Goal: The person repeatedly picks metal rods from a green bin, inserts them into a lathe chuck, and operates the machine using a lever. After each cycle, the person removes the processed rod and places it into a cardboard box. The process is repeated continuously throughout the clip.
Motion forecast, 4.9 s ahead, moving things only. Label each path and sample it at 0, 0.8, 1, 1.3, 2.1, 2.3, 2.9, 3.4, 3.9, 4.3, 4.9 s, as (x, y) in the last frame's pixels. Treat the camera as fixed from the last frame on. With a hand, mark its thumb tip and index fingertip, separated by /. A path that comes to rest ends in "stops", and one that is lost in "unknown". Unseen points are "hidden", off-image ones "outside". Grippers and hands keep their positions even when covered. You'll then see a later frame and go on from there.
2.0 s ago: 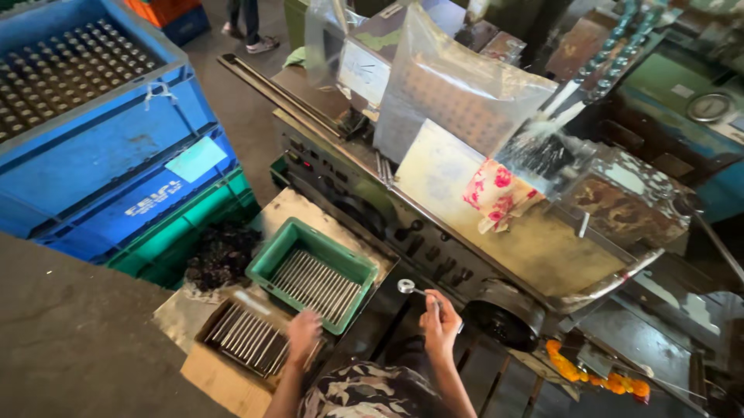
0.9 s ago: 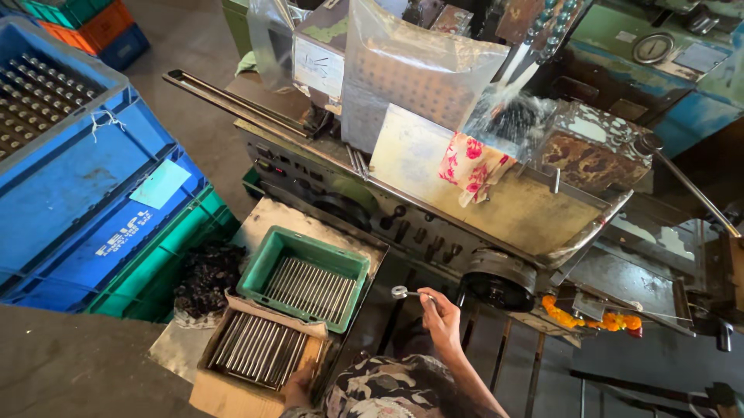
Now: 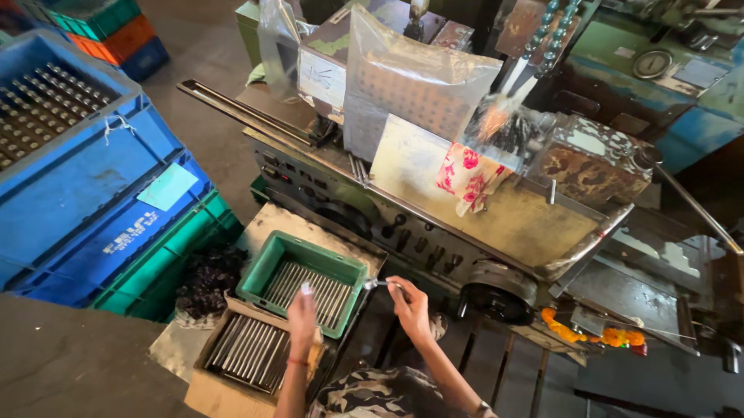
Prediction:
ring-shaped metal lathe dog: (374, 283) (389, 294) (379, 263) (385, 265) (406, 261) (409, 267) (409, 279) (330, 287) (453, 155) hidden hidden
steel rod: (307, 297) (381, 294) (368, 267) (374, 292) (391, 292) (400, 299) (402, 308) (340, 309) (448, 185) (554, 84) (550, 74)
long metal tailstock lever: (700, 210) (700, 210) (700, 210) (700, 210) (700, 210) (700, 210) (700, 210) (700, 210) (700, 210) (689, 168) (693, 177)
left hand: (310, 282)/(317, 287) (392, 302)/(387, 288) (390, 265)/(383, 263) (396, 266)/(391, 266) (412, 260)/(408, 261) (419, 265)/(411, 265) (416, 274)/(410, 277) (322, 276)/(325, 287) (452, 155)/(446, 158) (564, 57)/(560, 61) (553, 45)/(547, 50)
right hand: (391, 284)/(387, 279) (403, 281)/(402, 297) (405, 268)/(402, 279) (408, 269)/(411, 263) (418, 283)/(415, 294) (433, 291)/(447, 302) (425, 303)/(446, 317) (485, 198)/(484, 198) (499, 170)/(505, 184) (738, 136)/(737, 140) outside

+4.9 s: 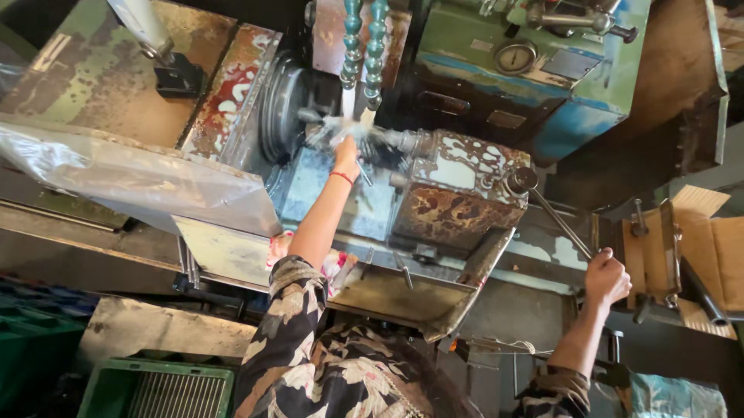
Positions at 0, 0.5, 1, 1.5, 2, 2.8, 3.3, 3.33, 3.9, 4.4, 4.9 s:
ring-shaped metal lathe dog: hidden hidden (337, 123) (336, 116) (322, 124) (321, 120) (318, 120) (319, 120) (312, 128) (312, 128) hidden
ring-shaped metal lathe dog: hidden (322, 122) (327, 114) (328, 116) (312, 128) (307, 125) (308, 130) (310, 129) (274, 232) outside outside
steel rod: (359, 168) (357, 159) (357, 147) (363, 127) (346, 131) (346, 128) (344, 128) (346, 128) (338, 140) (338, 140) hidden
steel rod: hidden (348, 129) (346, 129) (353, 129) (337, 134) (334, 130) (334, 134) (335, 134) (284, 231) (138, 415) outside
long metal tailstock lever: (563, 225) (562, 227) (564, 224) (563, 222) (564, 223) (559, 231) (569, 243) (570, 244) (548, 262) stops
left hand: (353, 124)/(349, 125) (347, 114)/(341, 109) (353, 105)/(348, 107) (362, 110)/(345, 102) (340, 112)/(320, 112) (335, 109)/(316, 107) (337, 110)/(316, 109) (338, 110)/(317, 111) (297, 242)/(283, 257) outside outside
right hand: (609, 240)/(602, 262) (609, 245)/(602, 265) (615, 237)/(607, 254) (611, 234)/(604, 246) (615, 236)/(607, 250) (595, 253)/(591, 270) (588, 284)/(601, 270) (585, 289)/(598, 277) (478, 391)/(471, 397) outside/(331, 413) outside

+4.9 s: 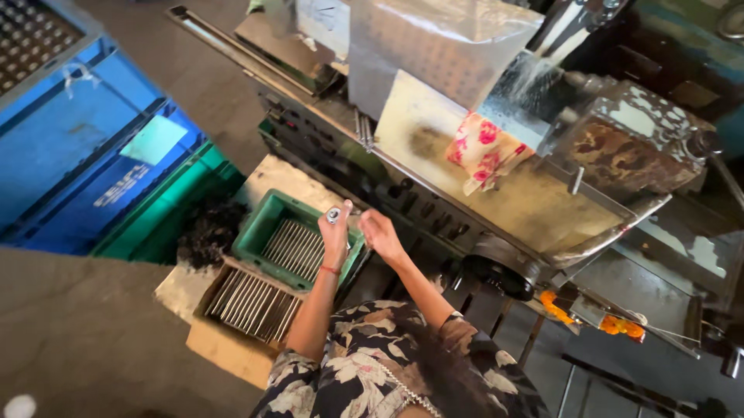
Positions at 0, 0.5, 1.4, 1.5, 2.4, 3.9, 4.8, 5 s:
ring-shaped metal lathe dog: (337, 214) (311, 260) (331, 221) (339, 231) (352, 267) (319, 271) (324, 277) (329, 282)
steel rod: (334, 218) (314, 259) (311, 260) (308, 262) (291, 261) hidden hidden hidden
steel rod: hidden hidden hidden hidden hidden (307, 279) (311, 309) (311, 315)
left hand: (348, 200)/(348, 214) (324, 244)/(309, 260) (309, 254)/(300, 247) (309, 259)/(299, 251) (241, 306)/(243, 308) (317, 276)/(311, 261) (335, 278)/(330, 277) (337, 281)/(332, 281)
right hand: (360, 212)/(359, 223) (334, 238)/(330, 249) (354, 228)/(354, 223) (361, 239)/(362, 233) (365, 271)/(368, 269) (350, 275)/(344, 268) (352, 292)/(353, 287) (354, 298)/(356, 292)

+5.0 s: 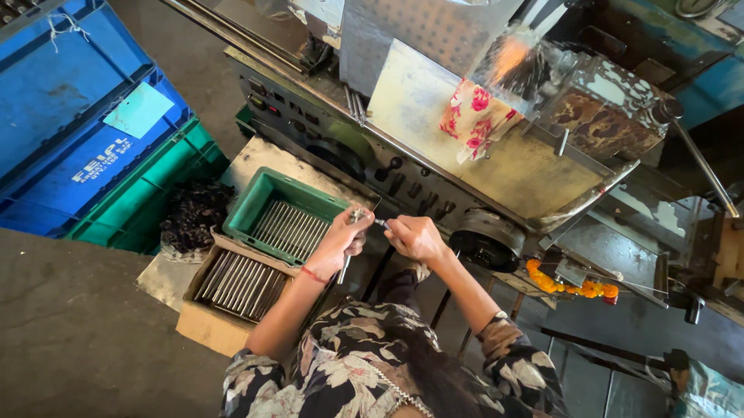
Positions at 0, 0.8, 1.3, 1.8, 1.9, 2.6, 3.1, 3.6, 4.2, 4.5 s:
ring-shaped metal lathe dog: (364, 218) (376, 231) (383, 237) (411, 232) (414, 231) (447, 196) (465, 117) (513, 66) (566, 11) outside
steel rod: (348, 251) (356, 260) (377, 243) (387, 257) (398, 255) (429, 221) (460, 120) (590, 24) (588, 8) (590, 8)
long metal tailstock lever: (706, 167) (706, 167) (706, 167) (706, 167) (706, 167) (706, 167) (706, 167) outside outside outside
left hand: (372, 217)/(366, 218) (385, 229)/(376, 237) (399, 240)/(391, 243) (416, 234)/(414, 231) (422, 237)/(417, 229) (454, 202)/(447, 197) (467, 131)/(461, 117) outside outside outside
right hand: (388, 233)/(391, 225) (388, 247)/(396, 235) (409, 251)/(409, 243) (420, 269)/(414, 273) (425, 271)/(419, 272) (458, 231)/(454, 246) (585, 136)/(593, 150) outside outside outside

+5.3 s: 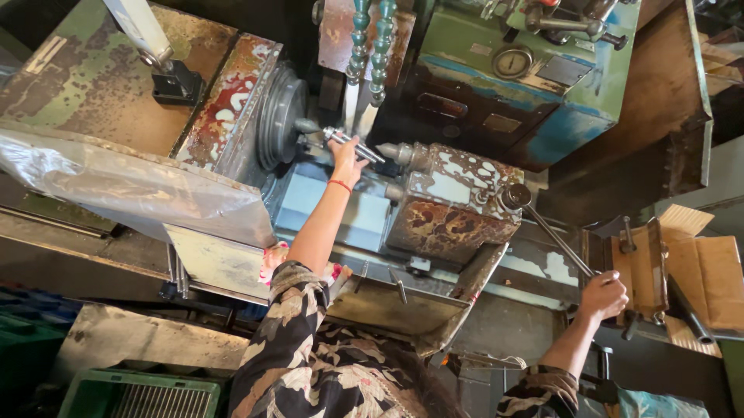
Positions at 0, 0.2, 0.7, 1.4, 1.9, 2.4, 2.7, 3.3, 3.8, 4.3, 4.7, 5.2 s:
ring-shaped metal lathe dog: (330, 138) (320, 139) (318, 138) (251, 273) outside outside outside outside outside outside outside outside
ring-shaped metal lathe dog: (332, 134) (324, 133) (323, 132) (278, 167) hidden hidden hidden hidden hidden hidden hidden hidden
steel rod: (351, 150) (342, 147) (340, 144) (269, 260) (104, 413) outside outside outside outside outside stops
steel rod: (359, 146) (350, 145) (349, 141) (308, 176) hidden hidden hidden hidden hidden hidden hidden hidden
left hand: (360, 132)/(341, 124) (351, 132)/(328, 124) (344, 126)/(324, 122) (266, 276)/(267, 278) outside outside outside outside outside outside outside outside
right hand: (621, 264)/(607, 276) (621, 264)/(608, 277) (601, 274)/(599, 287) (415, 356)/(403, 363) (223, 395)/(222, 402) outside outside outside outside outside outside outside

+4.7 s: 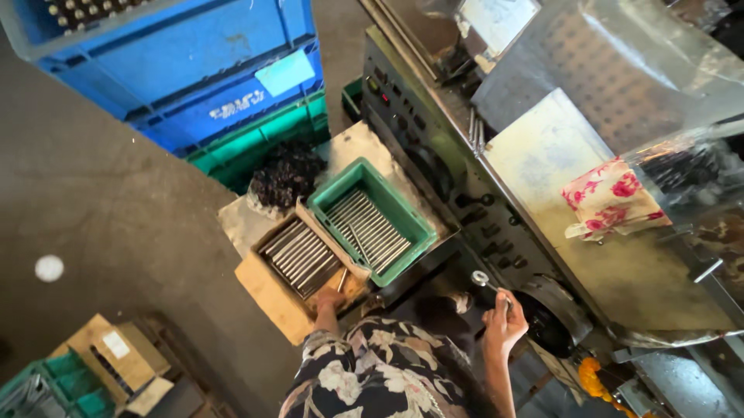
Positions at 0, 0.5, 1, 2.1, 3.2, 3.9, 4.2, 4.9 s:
ring-shaped metal lathe dog: (482, 280) (475, 274) (472, 273) (470, 304) (494, 334) (483, 327) (419, 260) (613, 209)
steel rod: (341, 283) (353, 281) (454, 272) (433, 323) (452, 342) (448, 336) (406, 286) (573, 242)
left hand: (350, 291)/(339, 291) (365, 285)/(359, 275) (465, 282)/(468, 262) (478, 307)/(472, 306) (498, 331)/(496, 328) (491, 320)/(489, 324) (419, 249)/(415, 265) (618, 208)/(610, 208)
right hand: (501, 295)/(499, 290) (493, 288)/(492, 281) (493, 288)/(488, 278) (482, 319)/(489, 316) (499, 371)/(484, 375) (475, 357)/(471, 376) (518, 339)/(521, 361) outside

